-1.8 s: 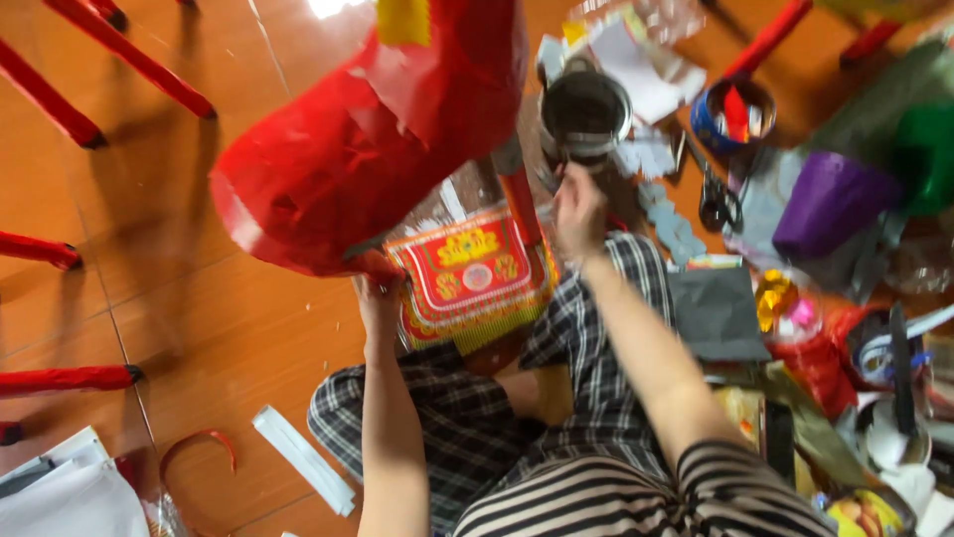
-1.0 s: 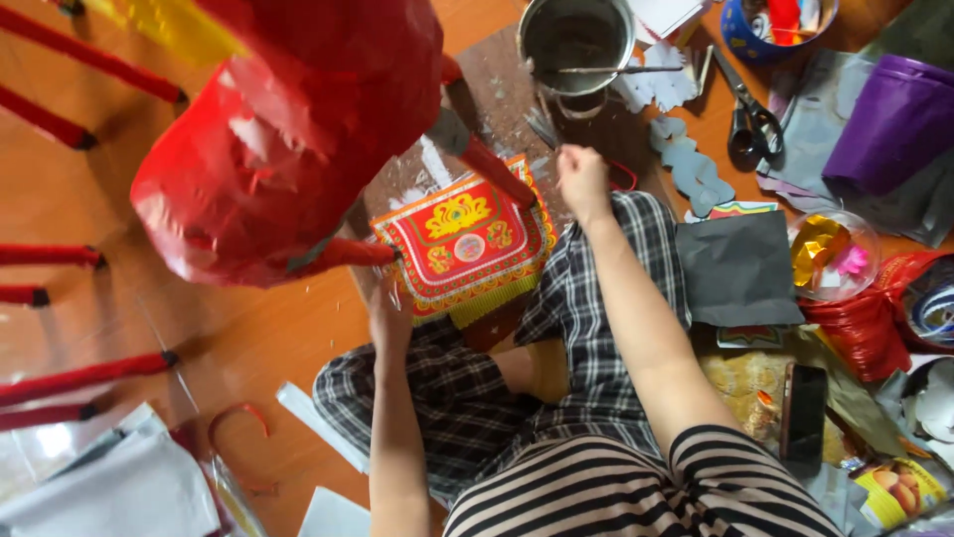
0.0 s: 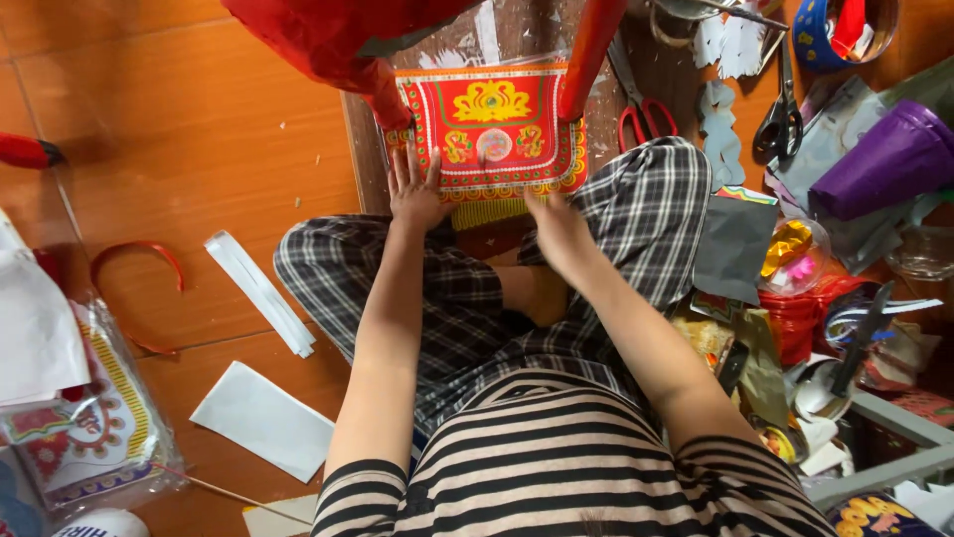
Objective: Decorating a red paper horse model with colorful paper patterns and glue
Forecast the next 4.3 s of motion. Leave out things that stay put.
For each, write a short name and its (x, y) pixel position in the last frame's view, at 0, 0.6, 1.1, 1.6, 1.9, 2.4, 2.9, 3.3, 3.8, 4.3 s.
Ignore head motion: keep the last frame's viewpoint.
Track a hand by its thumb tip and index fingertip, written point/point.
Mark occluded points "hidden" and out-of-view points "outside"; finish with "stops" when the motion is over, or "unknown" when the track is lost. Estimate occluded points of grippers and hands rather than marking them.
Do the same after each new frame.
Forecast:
gray scalloped paper cutout: (720, 134) (720, 134) (720, 134) (720, 134) (720, 134) (720, 134) (720, 134) (720, 134) (721, 101) (756, 106)
thin wooden glue stick: hidden hidden (506, 95) (513, 97) (525, 188) outside outside stops
left hand: (461, 203)/(436, 150) (457, 201)/(431, 149) (447, 195)/(424, 137) (445, 202)/(422, 144) (443, 212)/(419, 156) (454, 197)/(425, 136) (467, 181)/(436, 120) (433, 193)/(409, 125) (428, 195)/(404, 129) (428, 196)/(403, 131)
right hand: (547, 215)/(523, 186) (531, 193)/(526, 156) (520, 130)/(518, 111) (513, 126)/(514, 129) (544, 223)/(529, 190) (667, 18)/outside (631, 68)/(650, 24) (703, 148)/(709, 149) (702, 137)/(700, 137) (720, 134)/(723, 137)

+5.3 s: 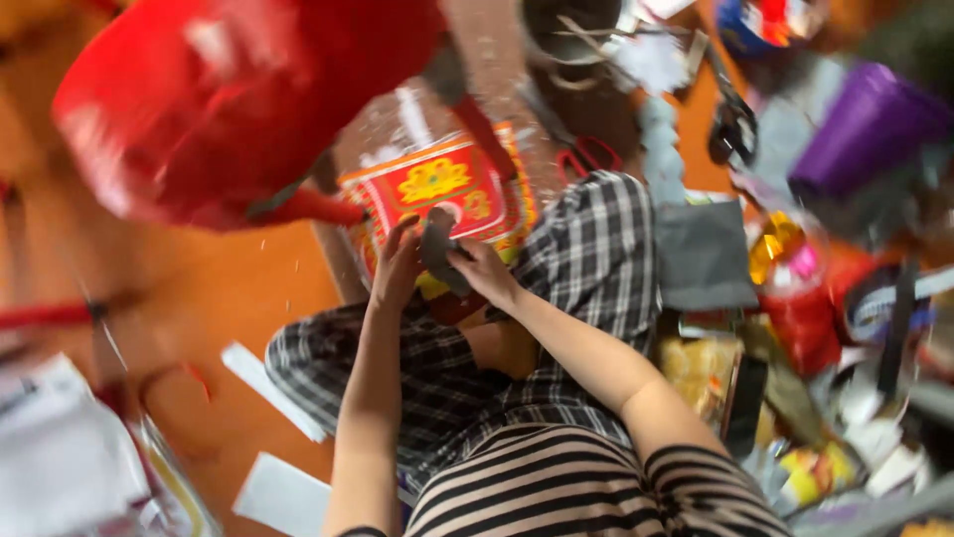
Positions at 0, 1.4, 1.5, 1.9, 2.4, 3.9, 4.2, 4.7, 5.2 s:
red and gold patterned paper saddle: (440, 201) (440, 201) (440, 201) (435, 198) (424, 170) (465, 230) (455, 257) (376, 243) (341, 129)
gray scalloped paper cutout: (440, 251) (445, 217) (438, 216) (439, 193) (429, 166) (471, 225) (481, 259) (395, 232) (362, 121)
left hand: (407, 233)/(416, 217) (443, 218)/(431, 175) (437, 223)/(425, 177) (396, 258)/(368, 248) (397, 219)/(377, 227) (390, 209)/(383, 200) (402, 236)/(403, 234) (202, 277)/(222, 279) (165, 189)/(169, 197)
right hand: (443, 255)/(442, 253) (457, 301)/(448, 272) (447, 287)/(442, 268) (443, 251)/(435, 239) (408, 236)/(401, 226) (450, 300)/(451, 296) (441, 254)/(425, 231) (495, 158)/(476, 148) (396, 8)/(431, 36)

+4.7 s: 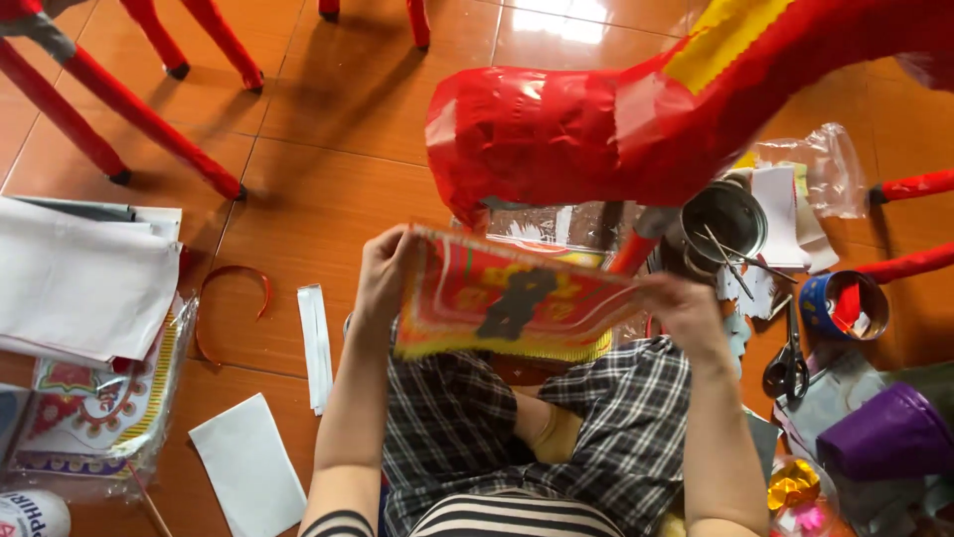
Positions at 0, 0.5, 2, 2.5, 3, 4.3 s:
red paper horse model: (574, 134) (574, 134) (588, 130) (581, 118) (569, 130) (527, 130)
red and gold patterned paper saddle: (514, 298) (558, 214) (578, 210) (564, 204) (558, 221) (524, 202)
gray scalloped paper cutout: (516, 301) (556, 216) (572, 215) (560, 208) (552, 225) (525, 208)
left hand: (423, 233)/(432, 244) (444, 171)/(437, 176) (588, 119)/(577, 86) (604, 118)/(589, 46) (497, 219)/(457, 174) (338, 377)/(335, 369)
right hand: (639, 306)/(633, 291) (685, 194)/(693, 219) (664, 184)/(765, 82) (754, 155)/(786, 116) (548, 187)/(559, 109) (586, 325)/(587, 325)

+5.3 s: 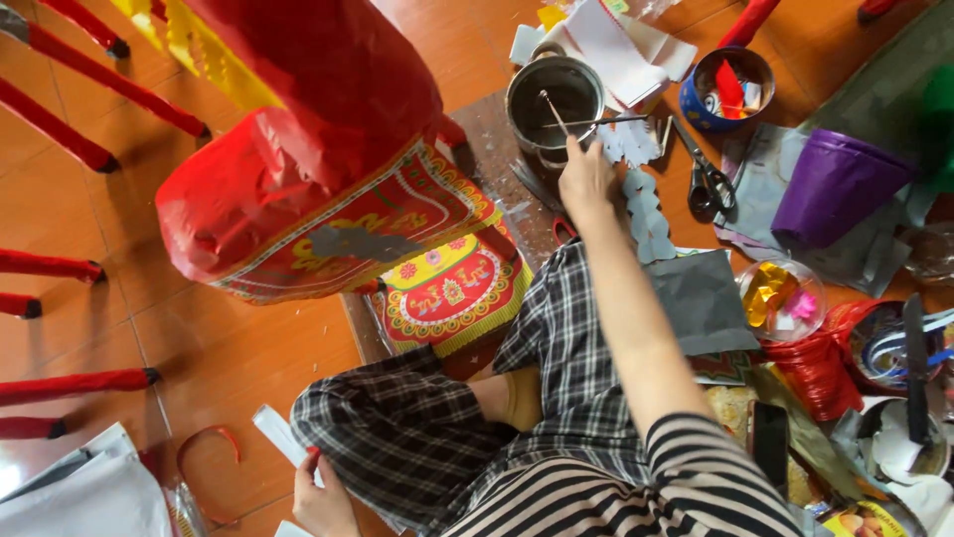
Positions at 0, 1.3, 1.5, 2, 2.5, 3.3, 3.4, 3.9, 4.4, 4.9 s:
red paper horse model: (306, 172) (306, 172) (306, 172) (306, 172) (306, 172) (355, 161) (358, 151) (403, 180) (485, 223) (494, 174)
red and gold patterned paper saddle: (358, 236) (358, 236) (358, 236) (358, 236) (358, 236) (411, 210) (410, 203) (507, 221) (567, 282) (567, 255)
gray scalloped paper cutout: (362, 243) (362, 243) (362, 243) (362, 243) (362, 243) (409, 217) (408, 211) (499, 222) hidden hidden
thin wooden glue stick: (559, 119) (536, 298) (500, 368) (457, 381) (557, 243) (596, 119) (596, 119) hidden hidden hidden
small red paper tassel with tab: (313, 459) (378, 377) (400, 368) (395, 365) (398, 352) (338, 395) (337, 398) (338, 378) (404, 247) hidden
left hand: (320, 457)/(314, 450) (384, 394)/(373, 366) (402, 380)/(391, 353) (404, 376)/(385, 345) (408, 364)/(393, 336) (332, 409)/(315, 393) (329, 410)/(313, 394) (327, 374)/(312, 365) (406, 250)/(403, 241) (474, 277)/(442, 224)
right hand: (577, 158)/(567, 135) (578, 320)/(565, 320) (565, 375)/(546, 367) (536, 384)/(512, 378) (589, 270)/(576, 256) (363, 287)/(371, 262) (348, 280)/(362, 264) (415, 331)/(420, 320) (479, 336)/(485, 334) (514, 317)/(500, 296)

